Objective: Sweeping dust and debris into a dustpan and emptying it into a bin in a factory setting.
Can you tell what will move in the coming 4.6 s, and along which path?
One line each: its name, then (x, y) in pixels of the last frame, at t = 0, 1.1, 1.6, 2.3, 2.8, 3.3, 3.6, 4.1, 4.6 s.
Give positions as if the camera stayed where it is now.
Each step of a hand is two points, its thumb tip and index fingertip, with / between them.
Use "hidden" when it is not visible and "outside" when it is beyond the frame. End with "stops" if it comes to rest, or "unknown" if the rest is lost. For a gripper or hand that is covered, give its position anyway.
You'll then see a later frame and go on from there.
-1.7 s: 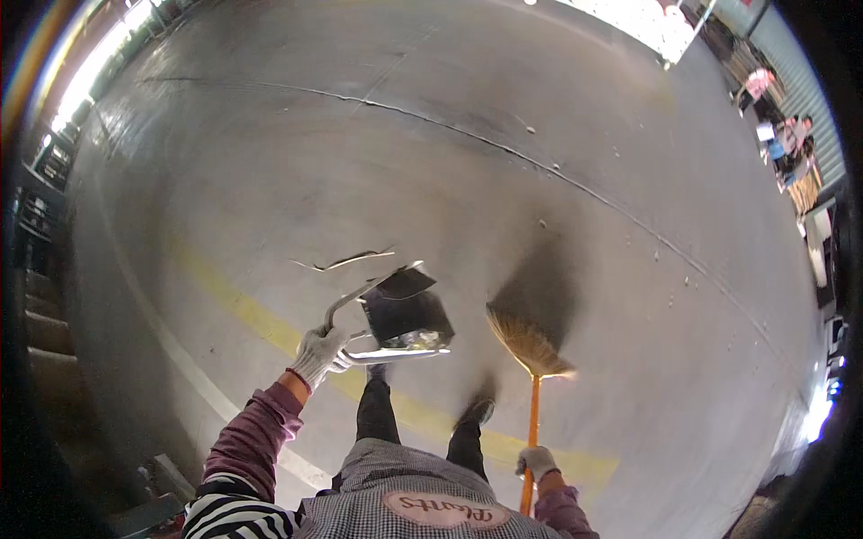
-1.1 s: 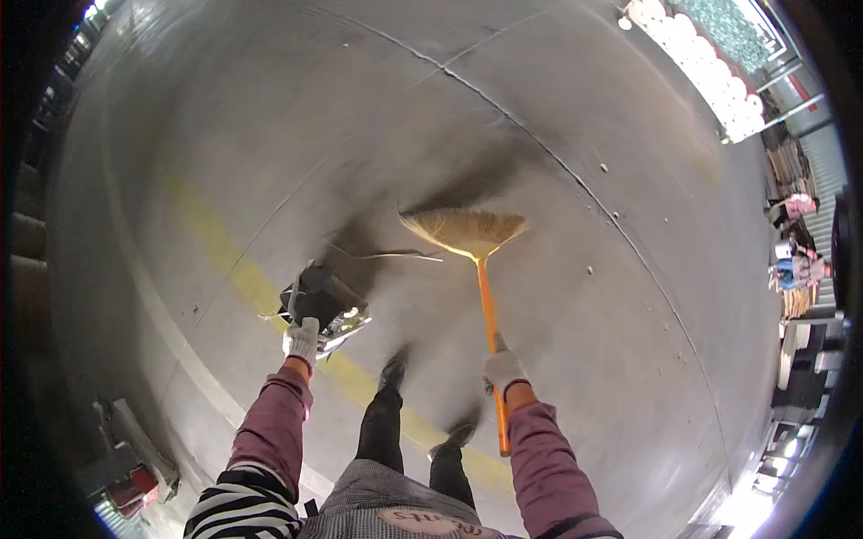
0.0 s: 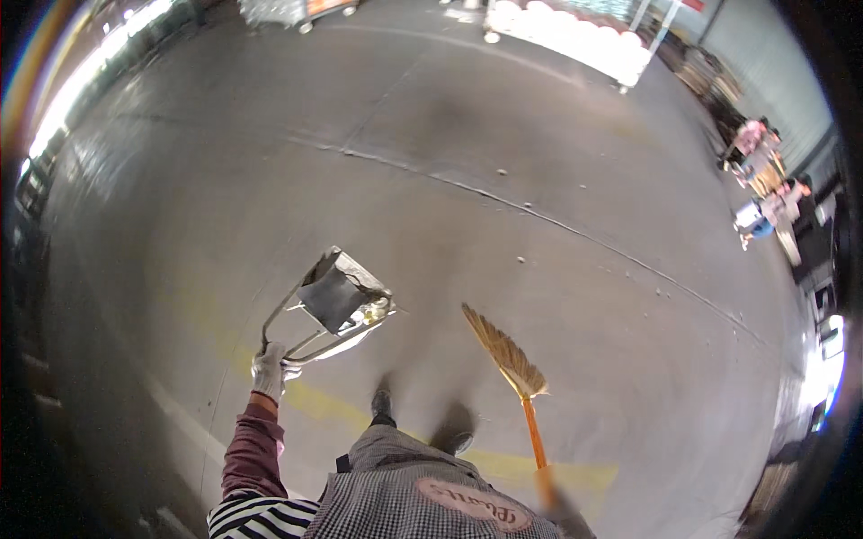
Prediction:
straw broom with orange handle: (526, 399) (278, 193) (257, 258) hidden hidden (648, 220) (670, 405) (674, 493) (715, 482)
long-handled metal dustpan: (340, 296) (350, 222) (342, 249) hidden hidden (637, 301) (684, 371) (671, 479) (676, 513)
thin pale strip of scrap: (206, 173) (206, 173) (408, 239) hidden hidden (561, 537) outside hidden hidden
left hand: (279, 346)/(275, 353) (287, 224)/(296, 237) (296, 288)/(301, 293) (377, 195)/(377, 196) (549, 186)/(548, 190) (656, 245)/(653, 248) (703, 333)/(697, 336) (717, 456)/(710, 456) (700, 505)/(698, 500)
right hand: (544, 509)/(550, 489) (405, 305)/(393, 287) (437, 241)/(440, 240) (562, 314)/(563, 316) (556, 458)/(552, 462) (552, 538)/(545, 538) outside outside outside

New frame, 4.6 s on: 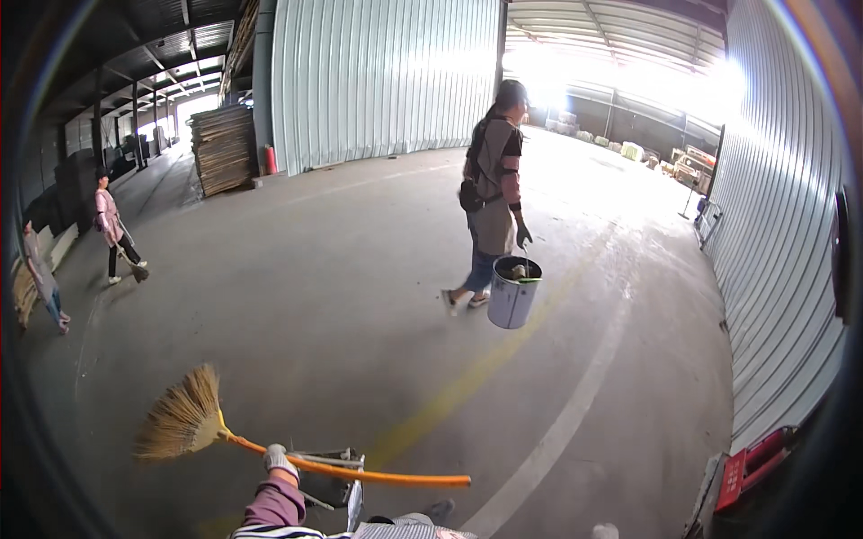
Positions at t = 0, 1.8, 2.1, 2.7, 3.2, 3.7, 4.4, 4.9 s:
straw broom with orange handle: (249, 445) (572, 192) (604, 220) (654, 308) (672, 306) (707, 344) (729, 337) (722, 313)
long-handled metal dustpan: (328, 482) (556, 253) (552, 257) (568, 257) (610, 249) (649, 270) (670, 285) (674, 279)
thin pale strip of scrap: hidden (596, 180) (608, 215) (626, 293) (683, 296) (713, 341) (719, 318) (720, 304)
left hand: (291, 442)/(289, 443) (541, 243)/(540, 246) (536, 243)/(534, 246) (558, 221)/(557, 223) (600, 218)/(599, 219) (643, 236)/(641, 238) (662, 241)/(661, 242) (667, 251)/(668, 254)
right hand: (599, 518)/(599, 518) (600, 225)/(598, 225) (619, 239)/(617, 244) (639, 303)/(639, 302) (661, 299)/(661, 299) (693, 337)/(693, 336) (722, 333)/(721, 332) (717, 312)/(717, 312)

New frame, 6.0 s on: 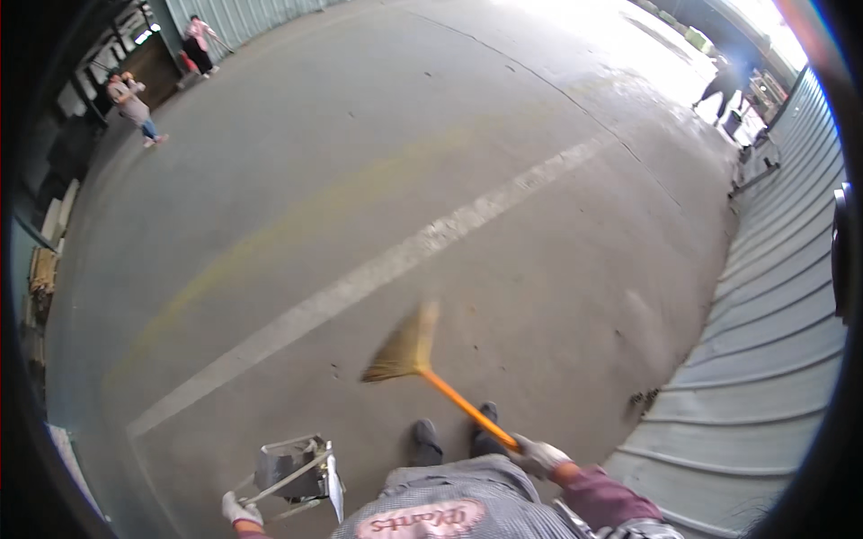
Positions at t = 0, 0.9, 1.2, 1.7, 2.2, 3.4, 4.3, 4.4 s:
straw broom with orange handle: (426, 373) (619, 372) (680, 348) (605, 421) (666, 332) (365, 103) (799, 255) (806, 264)
long-handled metal dustpan: (297, 472) (282, 513) (307, 530) outside outside outside hidden hidden
thin pale strip of scrap: hidden (627, 407) (684, 382) (620, 455) (680, 368) (418, 181) (812, 290) (817, 294)
left hand: (228, 492)/(233, 495) outside unknown
right hand: (512, 455)/(513, 441) (661, 406)/(666, 412) (711, 391)/(707, 390) (658, 429)/(637, 428) (710, 368)/(701, 371) (557, 209)/(529, 218) (828, 301)/(821, 310) (834, 306)/(827, 314)

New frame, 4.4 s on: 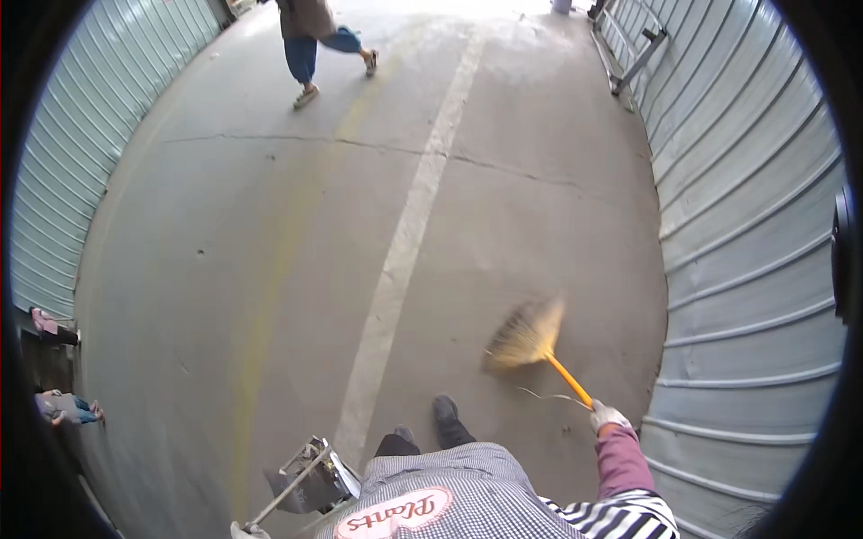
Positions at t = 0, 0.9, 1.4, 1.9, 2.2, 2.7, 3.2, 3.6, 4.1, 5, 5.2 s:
straw broom with orange handle: (552, 358) (331, 271) (522, 293) (626, 286) (589, 181) (368, 159) (609, 168) (572, 101) (337, 47) (235, 95) (248, 102)
long-handled metal dustpan: (313, 480) (281, 376) (271, 381) (264, 380) (328, 378) (271, 336) (275, 342) (269, 341) (243, 303) (235, 284) (233, 269)
thin pale strip of scrap: (553, 396) (344, 305) (525, 336) (636, 339) (563, 291) (396, 193) (625, 196) hidden hidden (246, 98) (265, 98)
left hand: (233, 522)/(241, 519) (199, 391)/(207, 394) (187, 407)/(194, 409) (173, 415)/(174, 417) (193, 399)/(207, 406) (149, 404)/(157, 409) (140, 397)/(152, 406) (169, 390)/(178, 395) (186, 382)/(195, 381) (136, 368)/(152, 363) (145, 346)/(155, 342)
right hand: (588, 407)/(590, 403) (377, 311)/(388, 314) (563, 352)/(566, 353) (663, 375)/(660, 370) (650, 291)/(640, 283) (440, 170)/(456, 191) (663, 206)/(665, 210) (639, 152)/(636, 160) (393, 50)/(398, 54) (259, 93)/(262, 97) (282, 82)/(288, 87)

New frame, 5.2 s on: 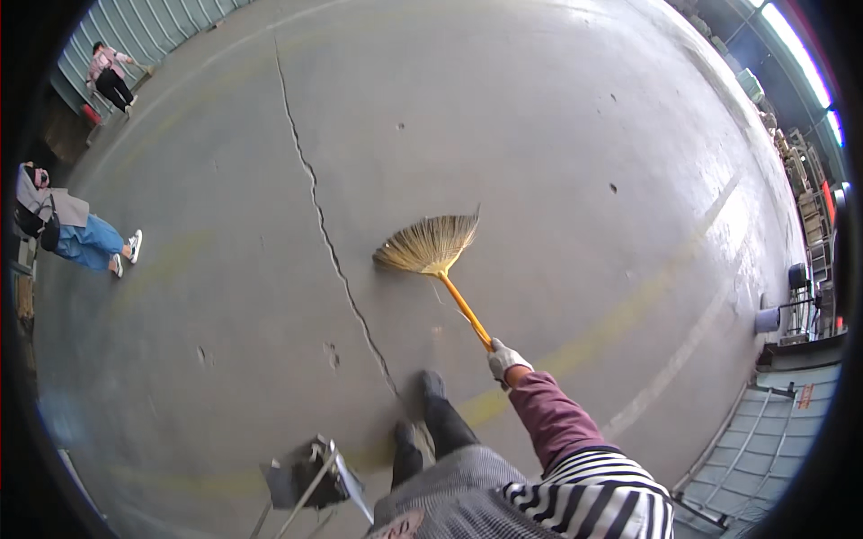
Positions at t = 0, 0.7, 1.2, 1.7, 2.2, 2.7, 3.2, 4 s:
straw broom with orange handle: (444, 276) hidden hidden hidden (584, 408) (652, 495) (720, 425) (704, 407)
long-handled metal dustpan: (310, 478) (310, 472) (314, 481) (330, 479) (345, 433) (385, 390) (442, 444) (525, 447)
thin pale strip of scrap: (461, 317) hidden hidden hidden (578, 451) (631, 521) (655, 491) (688, 436)
left hand: outside (260, 493)/(261, 494) (269, 512)/(270, 509) (278, 493)/(284, 488) (246, 444)/(258, 442) (247, 394)/(261, 393) (298, 435)/(320, 446) (453, 471)/(475, 492)
right hand: (490, 348)/(490, 344) (592, 452)/(592, 448) (585, 439)/(583, 430) (586, 471)/(585, 460) (601, 460)/(593, 465) (639, 537)/(633, 538) (678, 514)/(679, 500) (690, 464)/(682, 465)

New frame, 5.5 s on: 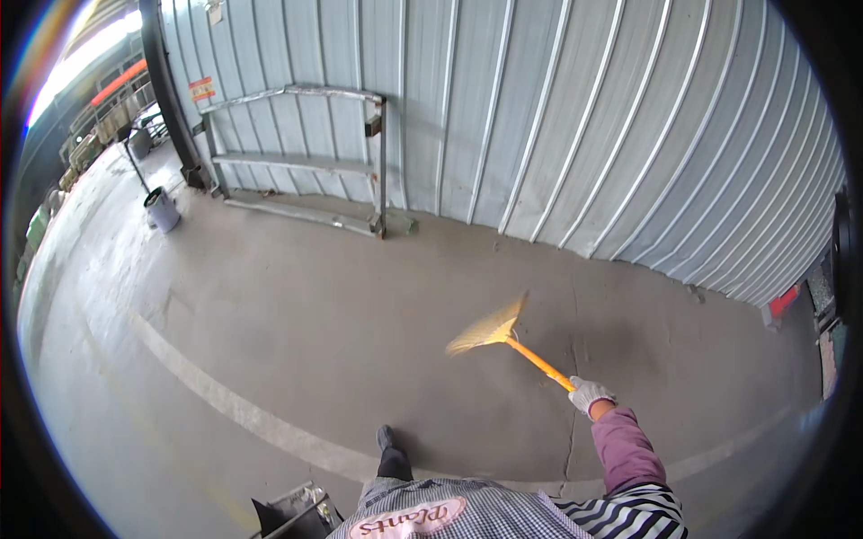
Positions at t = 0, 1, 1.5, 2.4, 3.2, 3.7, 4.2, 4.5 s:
straw broom with orange handle: (511, 341) (430, 196) (438, 196) (515, 225) (625, 269) (586, 298) (667, 312) (649, 314)
long-handled metal dustpan: (297, 516) (318, 366) (354, 330) (356, 324) (493, 430) (566, 489) (613, 516) (641, 500)
thin pale strip of scrap: hidden (443, 197) (448, 210) (535, 251) (639, 277) (603, 317) hidden hidden
green strap scrap: (410, 224) (410, 224) (473, 202) (564, 254) (594, 272) hidden hidden hidden
left hand: outside (249, 417)/(257, 417) (269, 345)/(278, 347) (308, 345)/(300, 350) (481, 501)/(476, 510) outside outside outside
right hand: (571, 391)/(574, 380) (474, 205)/(476, 211) (482, 214)/(483, 218) (561, 264)/(559, 265) (661, 303)/(656, 303) (621, 314)/(617, 315) (698, 320)/(696, 321) (698, 319)/(688, 317)

